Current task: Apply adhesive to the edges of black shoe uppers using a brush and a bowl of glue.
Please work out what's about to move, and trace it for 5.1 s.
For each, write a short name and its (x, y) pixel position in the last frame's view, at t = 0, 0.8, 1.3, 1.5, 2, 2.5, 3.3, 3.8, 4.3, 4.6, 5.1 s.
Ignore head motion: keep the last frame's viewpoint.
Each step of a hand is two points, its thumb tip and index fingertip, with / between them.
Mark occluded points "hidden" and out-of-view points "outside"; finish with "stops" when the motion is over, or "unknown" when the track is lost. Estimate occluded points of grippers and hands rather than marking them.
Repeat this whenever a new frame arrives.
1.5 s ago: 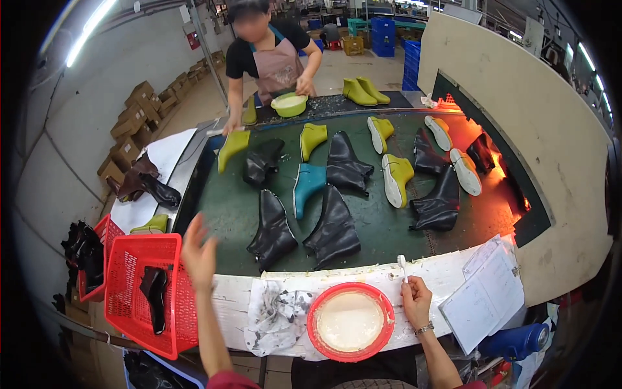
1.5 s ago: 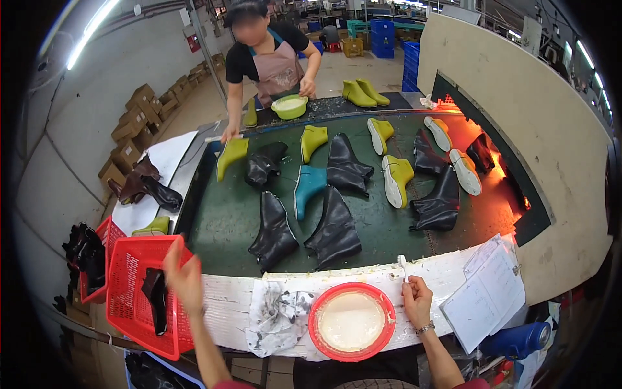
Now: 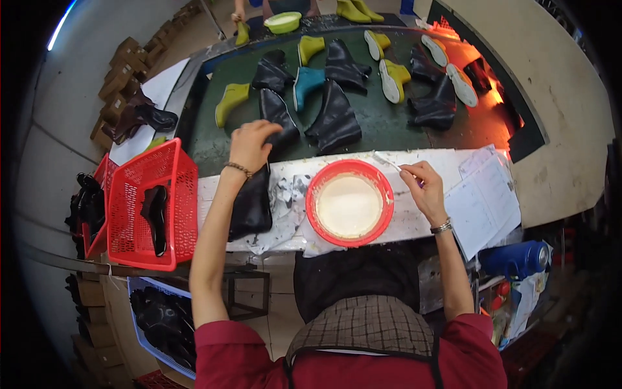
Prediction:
white glue brush: (397, 167) (391, 189) (355, 193) (343, 209) (362, 204) (388, 192) (378, 193) (373, 157) (359, 202) (377, 200) (384, 189)
black shoe upper: (251, 202) (265, 234) (288, 233) (283, 218) (248, 197) (244, 196) (284, 165) (313, 171) (282, 163) (264, 206) (282, 215)
left hand: (271, 144)/(280, 132) (274, 216)/(272, 208) (295, 210)/(294, 203) (280, 188)/(278, 180) (245, 177)/(223, 161) (247, 233)/(232, 195) (273, 223)/(276, 183) (298, 221)/(293, 191) (270, 208)/(263, 179) (244, 246)/(239, 226) (246, 260)/(251, 241)
right hand: (406, 172)/(403, 165) (403, 196)/(401, 188) (366, 196)/(362, 187) (357, 210)/(354, 201) (371, 204)/(371, 202) (402, 197)/(403, 194) (387, 200)/(386, 191) (386, 166)/(387, 155) (372, 206)/(371, 199) (389, 204)/(392, 202) (394, 194)/(392, 181)

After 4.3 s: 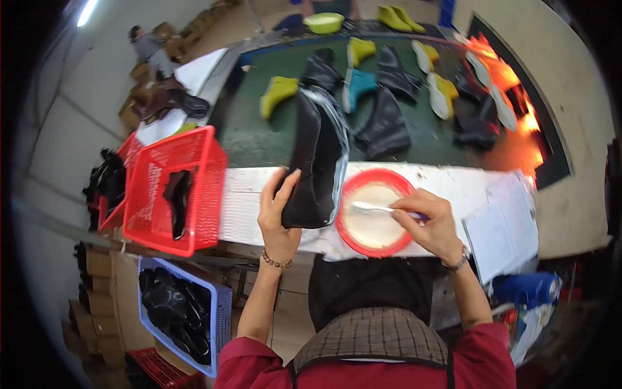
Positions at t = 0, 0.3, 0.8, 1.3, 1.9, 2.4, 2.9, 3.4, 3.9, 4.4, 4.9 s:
white glue brush: (385, 209) (401, 210) (411, 199) (391, 185) (352, 184) (364, 181) (441, 175) (443, 181) (435, 178) (443, 170) (439, 171)
black shoe upper: (316, 160) (291, 201) (304, 214) (344, 235) (361, 245) (362, 234) (270, 166) (255, 92) (252, 97) (273, 85) (273, 85)
left hand: (296, 204)/(294, 174) (264, 238)/(262, 217) (264, 252)/(273, 234) (294, 260)/(312, 237) (309, 267)/(336, 244) (309, 264)/(333, 238) (268, 204)/(270, 206) (254, 112)/(251, 111) (246, 110)/(232, 112) (289, 227)/(290, 208) (198, 310)/(177, 306)
right hand: (398, 214)/(397, 207) (413, 215)/(416, 213) (420, 205)/(420, 192) (407, 187)/(403, 177) (369, 184)/(367, 175) (381, 180)/(379, 171) (440, 185)/(438, 187) (442, 193)/(439, 201) (432, 193)/(431, 200) (441, 182)/(438, 187) (443, 180)/(439, 195)

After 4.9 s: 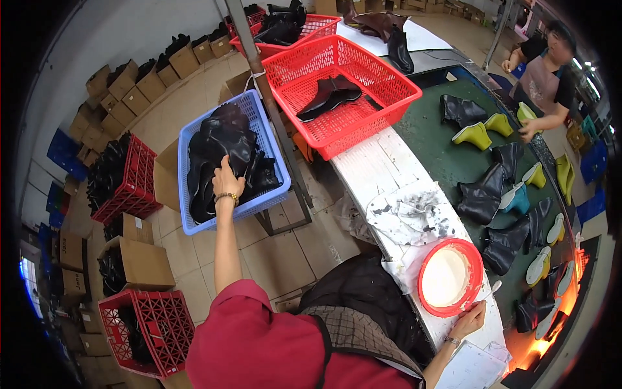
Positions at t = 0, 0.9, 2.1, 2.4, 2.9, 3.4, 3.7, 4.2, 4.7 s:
white glue brush: (489, 294) (486, 297) (470, 296) (472, 290) (444, 283) (463, 300) (472, 300) (500, 274) (461, 292)
black shoe upper: (225, 141) (381, 180) (436, 275) (460, 267) (427, 191) (416, 181) (452, 205) (491, 258) (511, 231)
left hand: (237, 179)/(225, 156) (363, 133)/(375, 129) (421, 266)/(420, 259) (445, 251)/(443, 247) (428, 178)/(426, 151) (370, 199)/(400, 168) (385, 214)/(428, 189) (419, 258)/(454, 234) (453, 240)/(478, 208)
right hand: (484, 302)/(471, 307) (479, 307)/(470, 308) (473, 302)/(481, 296) (471, 299)/(480, 294) (448, 289)/(450, 288) (467, 311)/(469, 311) (470, 309)/(474, 306) (497, 284)/(504, 278) (461, 303)/(472, 296)

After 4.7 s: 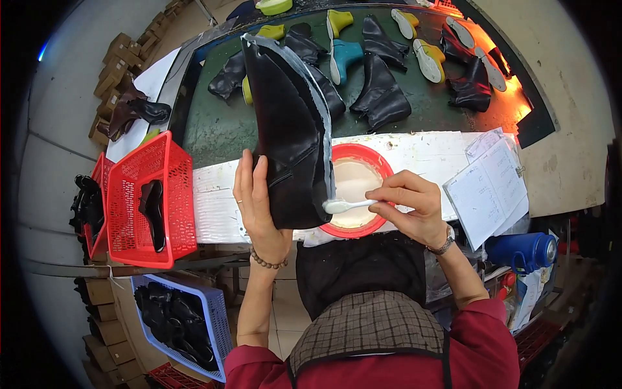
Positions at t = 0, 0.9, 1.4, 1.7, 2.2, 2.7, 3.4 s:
white glue brush: (360, 203) (338, 178) (333, 171) (345, 174) (303, 180) (410, 137) (407, 137)
black shoe upper: (292, 136) (281, 226) (302, 227) (308, 222) (343, 242) (243, 161) (226, 128)
left hand: (292, 191)/(260, 157) (243, 256)/(254, 227) (256, 252)/(273, 220) (263, 254)/(278, 217) (289, 259)/(307, 229) (234, 199)/(229, 175) (166, 240)/(160, 232)
right hand: (376, 205)/(372, 193) (360, 178)/(355, 168) (352, 172)/(347, 161) (366, 172)/(360, 163) (326, 176)/(317, 165) (410, 146)/(407, 145) (411, 148)/(409, 146)

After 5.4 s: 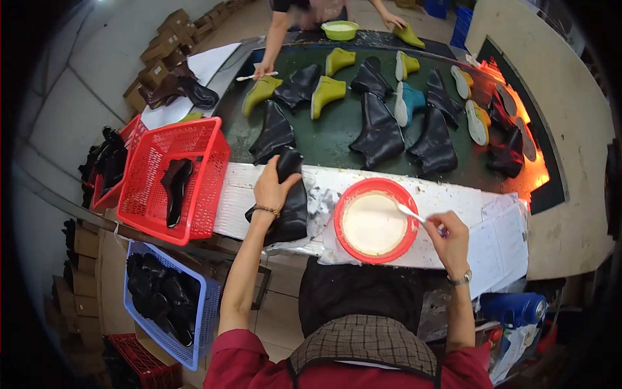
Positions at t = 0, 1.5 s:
white glue brush: (418, 217) (402, 223)
black shoe upper: (285, 199) (335, 249)
left hand: (299, 176)/(278, 155) (335, 231)/(334, 226)
right hand: (425, 228)/(429, 226) (411, 227)/(411, 218)

